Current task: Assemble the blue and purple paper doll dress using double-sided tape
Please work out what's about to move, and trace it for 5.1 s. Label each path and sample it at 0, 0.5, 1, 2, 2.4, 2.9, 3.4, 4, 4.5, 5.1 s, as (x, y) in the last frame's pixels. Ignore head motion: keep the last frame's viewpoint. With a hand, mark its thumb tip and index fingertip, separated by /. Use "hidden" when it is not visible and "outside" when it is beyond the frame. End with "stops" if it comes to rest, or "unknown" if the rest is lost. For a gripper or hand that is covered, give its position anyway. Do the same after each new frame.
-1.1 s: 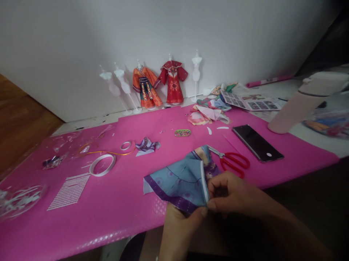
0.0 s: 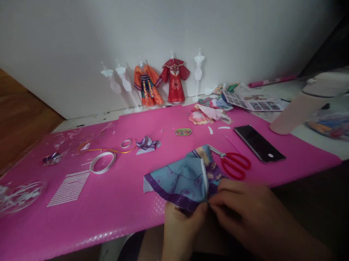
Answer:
blue and purple doll dress: (184, 181) (184, 181) (184, 180) (177, 175) (174, 174) (172, 175) (168, 174) (173, 174) (168, 186) (168, 186)
white tape backing strip: (205, 179) (205, 179) (205, 179) (196, 185) (200, 176) (210, 158) (210, 148) (209, 131) (186, 160) (130, 157)
left hand: (206, 201)/(200, 188) (207, 202)/(201, 188) (208, 203)/(202, 188) (149, 196)/(150, 187) (133, 195)/(130, 195) (133, 193)/(128, 194) (133, 193)/(127, 192) (122, 188)/(132, 190) (181, 176)/(178, 156) (123, 164)/(122, 167)
right hand: (217, 203)/(210, 213) (217, 202)/(210, 212) (217, 203)/(211, 212) (216, 187)/(218, 194) (223, 175)/(226, 179) (231, 145)/(236, 152) (233, 124)/(234, 131) (229, 122)/(232, 128) (205, 159)/(210, 163) (214, 167)/(207, 166)

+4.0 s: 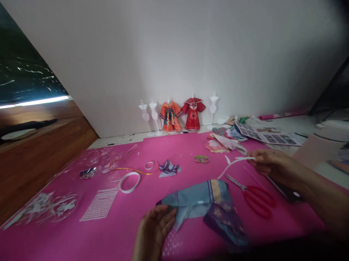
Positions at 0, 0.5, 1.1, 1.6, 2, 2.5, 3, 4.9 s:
blue and purple doll dress: (203, 200) (213, 209) (213, 209) (213, 209) (213, 209) (213, 209) (203, 195) (200, 203)
white tape backing strip: (233, 162) (218, 189) (167, 181) (107, 191) (112, 190) hidden hidden hidden
left hand: (155, 208)/(162, 212) (214, 203)/(209, 183) (160, 185)/(159, 187) (104, 191)/(99, 194) (112, 185)/(111, 187) (165, 224)/(166, 226) (161, 204)/(160, 210) (209, 258)/outside
right hand: (252, 157)/(255, 162) (235, 189)/(239, 193) (242, 198)/(233, 196) (248, 218)/(238, 213) (249, 223)/(248, 230) (254, 236)/(255, 238) (222, 220)/(216, 224) (231, 202)/(219, 197)

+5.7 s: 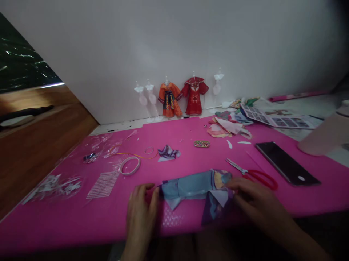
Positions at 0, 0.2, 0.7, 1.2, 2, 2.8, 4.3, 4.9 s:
blue and purple doll dress: (199, 187) (198, 186) (198, 186) (200, 185) (208, 187) (199, 197) (194, 183) (195, 186)
left hand: (158, 188)/(155, 186) (162, 188)/(160, 193) (164, 197)/(164, 203) (162, 193)/(163, 197) (141, 172)/(141, 172) (160, 194)/(161, 194) (164, 187)/(162, 192) (164, 184)/(161, 190)
right hand: (234, 192)/(224, 190) (233, 183)/(223, 180) (230, 179)/(221, 177) (232, 174)/(221, 170) (256, 149)/(248, 142) (239, 207)/(225, 203) (194, 205)/(184, 206) (194, 205)/(190, 209)

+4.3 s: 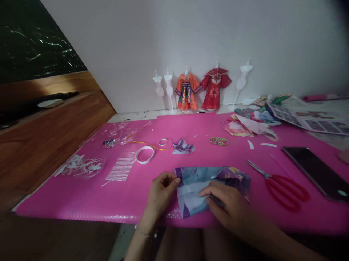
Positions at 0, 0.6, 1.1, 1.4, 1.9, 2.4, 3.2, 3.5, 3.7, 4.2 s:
blue and purple doll dress: (210, 179) (211, 182) (216, 170) (211, 171) (212, 162) stops
left hand: (179, 178)/(177, 183) (180, 176)/(176, 181) (197, 159)/(189, 161) (196, 159)/(189, 156) (194, 162)/(189, 158) (194, 165)/(190, 165) (196, 166)/(192, 165) (195, 166)/(191, 164) (194, 167)/(193, 166) (194, 169)/(196, 167)
right hand: (210, 200)/(201, 200) (211, 201)/(207, 204) (217, 184)/(211, 187) (206, 170)/(193, 166) (199, 175)/(199, 177) (200, 175)/(199, 178) (202, 171)/(201, 176) stops

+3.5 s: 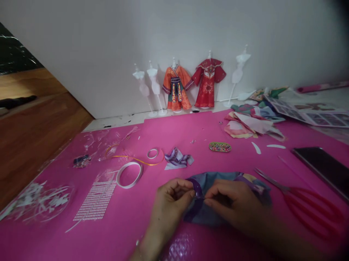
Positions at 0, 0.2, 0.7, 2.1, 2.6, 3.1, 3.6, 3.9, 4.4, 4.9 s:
blue and purple doll dress: (221, 184) (221, 184) (221, 183) (222, 182) (222, 182) (223, 181) (212, 194) (214, 192) (220, 193) (222, 194)
left hand: (197, 193)/(192, 190) (197, 194)/(195, 192) (196, 196)/(198, 193) (199, 199)/(199, 195) (200, 199)/(199, 194) (201, 200)/(197, 194) (189, 186)/(182, 181) (186, 186)/(180, 180) stops
right hand: (208, 198)/(208, 207) (208, 199)/(208, 207) (209, 199)/(208, 207) (209, 197)/(209, 204) (209, 197)/(209, 204) (208, 196)/(209, 204) (223, 202)/(206, 190) (237, 199)/(218, 185) (249, 212)/(244, 205) (260, 184)/(248, 177)

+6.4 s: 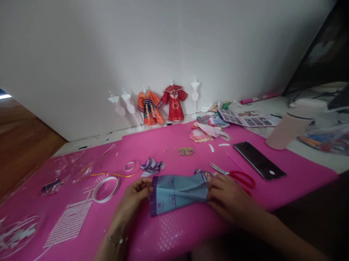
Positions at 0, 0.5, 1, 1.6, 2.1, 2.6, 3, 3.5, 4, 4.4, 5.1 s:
blue and purple doll dress: (183, 191) (185, 193) (185, 197) (186, 202) (188, 202) (186, 199) (183, 202) (181, 202) stops
left hand: (156, 189)/(154, 186) (156, 194)/(150, 191) (153, 211)/(149, 211) (154, 222)/(150, 223) (154, 222)/(153, 223) (153, 227)/(152, 229) (151, 234)/(152, 235) (151, 236)/(153, 235) (151, 236)/(153, 233) (151, 237)/(154, 234) outside/(177, 230)
right hand: (208, 198)/(209, 204) (212, 199)/(213, 204) (215, 201)/(214, 204) (214, 204)/(215, 208) (215, 205)/(214, 207) (188, 224)/(190, 225) (185, 219)/(187, 227) (182, 214)/(183, 222) (180, 216)/(183, 223) (181, 217)/(183, 221) (182, 213)/(182, 218)

